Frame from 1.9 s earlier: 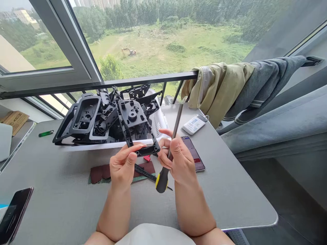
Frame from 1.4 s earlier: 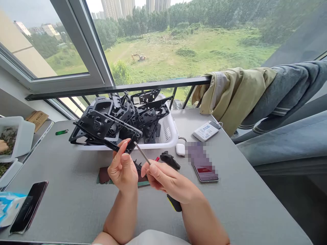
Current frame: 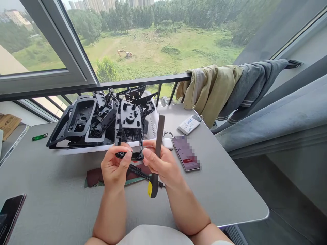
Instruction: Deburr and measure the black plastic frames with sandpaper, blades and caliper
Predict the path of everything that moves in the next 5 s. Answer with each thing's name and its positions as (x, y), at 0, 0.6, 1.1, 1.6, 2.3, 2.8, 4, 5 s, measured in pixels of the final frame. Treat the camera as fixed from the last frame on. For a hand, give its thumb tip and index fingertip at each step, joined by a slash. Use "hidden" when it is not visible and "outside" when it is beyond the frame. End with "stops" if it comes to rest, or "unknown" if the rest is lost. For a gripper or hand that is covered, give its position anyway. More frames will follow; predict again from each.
black plastic frame: (130, 127) (118, 126) (102, 128) (103, 128) (145, 130) (147, 130) (135, 135) (141, 132)
left hand: (130, 153)/(128, 152) (114, 154)/(117, 151) (114, 151)/(114, 146) (116, 149)/(113, 146) (130, 155)/(129, 137) (137, 159)/(130, 142) (117, 146)/(120, 144) (125, 149)/(115, 149)
right hand: (143, 148)/(141, 146) (151, 151)/(142, 163) (144, 156)/(140, 162) (146, 152)/(143, 159) (154, 147)/(143, 146) (150, 147)/(143, 148) (146, 157)/(145, 163) (148, 153)/(150, 162)

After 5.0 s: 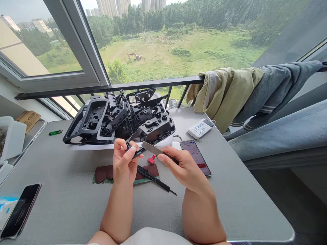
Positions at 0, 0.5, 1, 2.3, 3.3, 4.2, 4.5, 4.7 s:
black plastic frame: (152, 133) (150, 137) (152, 137) (150, 132) (142, 128) (148, 135) (149, 135) (152, 135)
left hand: (136, 148)/(125, 148) (129, 144)/(127, 148) (123, 143)/(127, 148) (130, 147)/(134, 150) (126, 152)/(134, 151) (135, 144)/(129, 150) (136, 143)/(127, 153) (131, 143)/(128, 152)
right hand: (158, 154)/(159, 163) (156, 156)/(159, 166) (159, 151)/(158, 160) (164, 149)/(159, 158) (155, 154)/(165, 168) (167, 145)/(164, 159) (166, 146)/(155, 152) (167, 146)/(154, 149)

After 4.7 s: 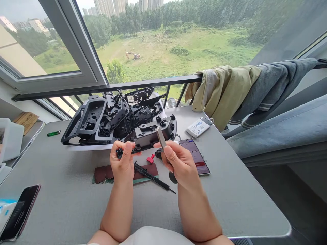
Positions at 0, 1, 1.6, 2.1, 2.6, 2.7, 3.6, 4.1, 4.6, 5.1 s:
black plastic frame: (150, 135) (166, 140) (167, 139) (148, 136) (144, 138) (143, 138) (137, 133) (136, 135) (136, 136) (128, 138)
flat metal file with black and yellow handle: (167, 154) (184, 151) (188, 151) (162, 152) (165, 151) (165, 151) (167, 160) (167, 154) (164, 154) (160, 155)
left hand: (129, 142)/(126, 151) (129, 139)/(128, 141) (146, 152)/(143, 137) (139, 146)/(134, 137) (134, 149)/(138, 146) (134, 147)/(137, 144) (138, 150)/(137, 138) (131, 146)/(128, 136) (129, 142)/(124, 136) (140, 145)/(139, 144)
right hand: (165, 145)/(152, 148) (200, 140)/(180, 143) (207, 143)/(184, 143) (163, 145)/(153, 145) (161, 144)/(152, 147) (161, 145)/(151, 146) (155, 153)/(158, 166) (159, 147)/(158, 158) (159, 141)/(147, 142) (151, 146)/(141, 148)

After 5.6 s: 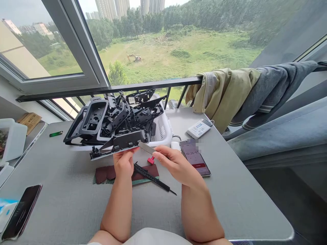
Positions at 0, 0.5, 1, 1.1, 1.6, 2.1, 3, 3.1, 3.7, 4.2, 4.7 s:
left hand: (133, 149)/(128, 146) (129, 142)/(130, 140) (129, 144)/(129, 143) (127, 143)/(128, 140) (133, 145)/(132, 136) (136, 143)/(134, 136) (132, 144)/(131, 136) (131, 143)/(130, 137) (123, 141)/(123, 138) (141, 147)/(137, 142) (135, 147)/(138, 147)
right hand: (153, 152)/(157, 162) (152, 153)/(155, 164) (155, 154)/(161, 166) (155, 152)/(156, 161) (155, 144)/(151, 147) (153, 146)/(151, 152) (153, 146)/(153, 152) (152, 147)/(152, 153) (154, 145)/(150, 150) (158, 141)/(153, 148) (157, 143)/(152, 147)

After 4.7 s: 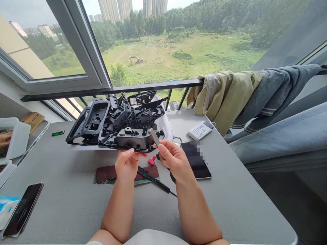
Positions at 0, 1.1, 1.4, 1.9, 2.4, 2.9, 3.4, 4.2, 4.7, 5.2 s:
black plastic frame: (130, 140) (124, 140) (129, 139) (130, 139) (116, 141) (110, 145) (116, 140) (122, 133) (107, 136) (110, 137)
flat metal file with black and yellow handle: (164, 154) (167, 159) (163, 157) (163, 155) (166, 153) (169, 160) (167, 155) (157, 167) (152, 168) (156, 162)
left hand: (136, 147)/(139, 147) (130, 143)/(127, 138) (130, 142)/(131, 138) (144, 147)/(137, 137) (128, 143)/(126, 138) (134, 145)/(134, 142) (131, 143)/(129, 137) (131, 142)/(126, 141) (124, 144)/(119, 143) (129, 145)/(121, 141)
right hand: (157, 143)/(153, 148) (156, 152)/(158, 163) (160, 141)/(152, 145) (159, 143)/(150, 143) (157, 148)/(151, 145) (154, 151)/(149, 150) (156, 149)/(149, 144) (151, 154)/(144, 152) (140, 161)/(136, 157) (147, 152)/(135, 153)

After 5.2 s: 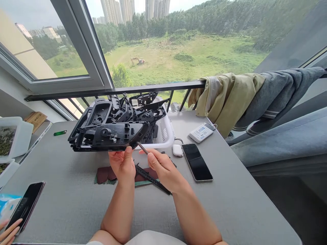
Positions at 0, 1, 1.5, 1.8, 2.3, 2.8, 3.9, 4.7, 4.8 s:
black plastic frame: (112, 137) (125, 135) (130, 135) (126, 131) (120, 137) (118, 138) (120, 135) (128, 131) (130, 133)
flat metal file with black and yellow handle: (157, 163) (168, 161) (165, 162) (160, 164) (170, 159) (174, 164) (179, 163) (161, 168) (161, 168)
left hand: (131, 146)/(122, 141) (130, 145)/(126, 142) (134, 144)/(132, 139) (135, 143)/(132, 140) (138, 143)/(141, 142) (137, 144)/(140, 142) (135, 142)/(129, 143) (140, 149)/(135, 141) (141, 151)/(135, 140)
right hand: (148, 152)/(136, 153) (165, 148)/(155, 141) (162, 150)/(152, 142) (153, 154)/(143, 145) (155, 150)/(149, 141) (155, 152)/(150, 143) (160, 154)/(153, 145) (150, 158)/(138, 153) (152, 158)/(139, 156)

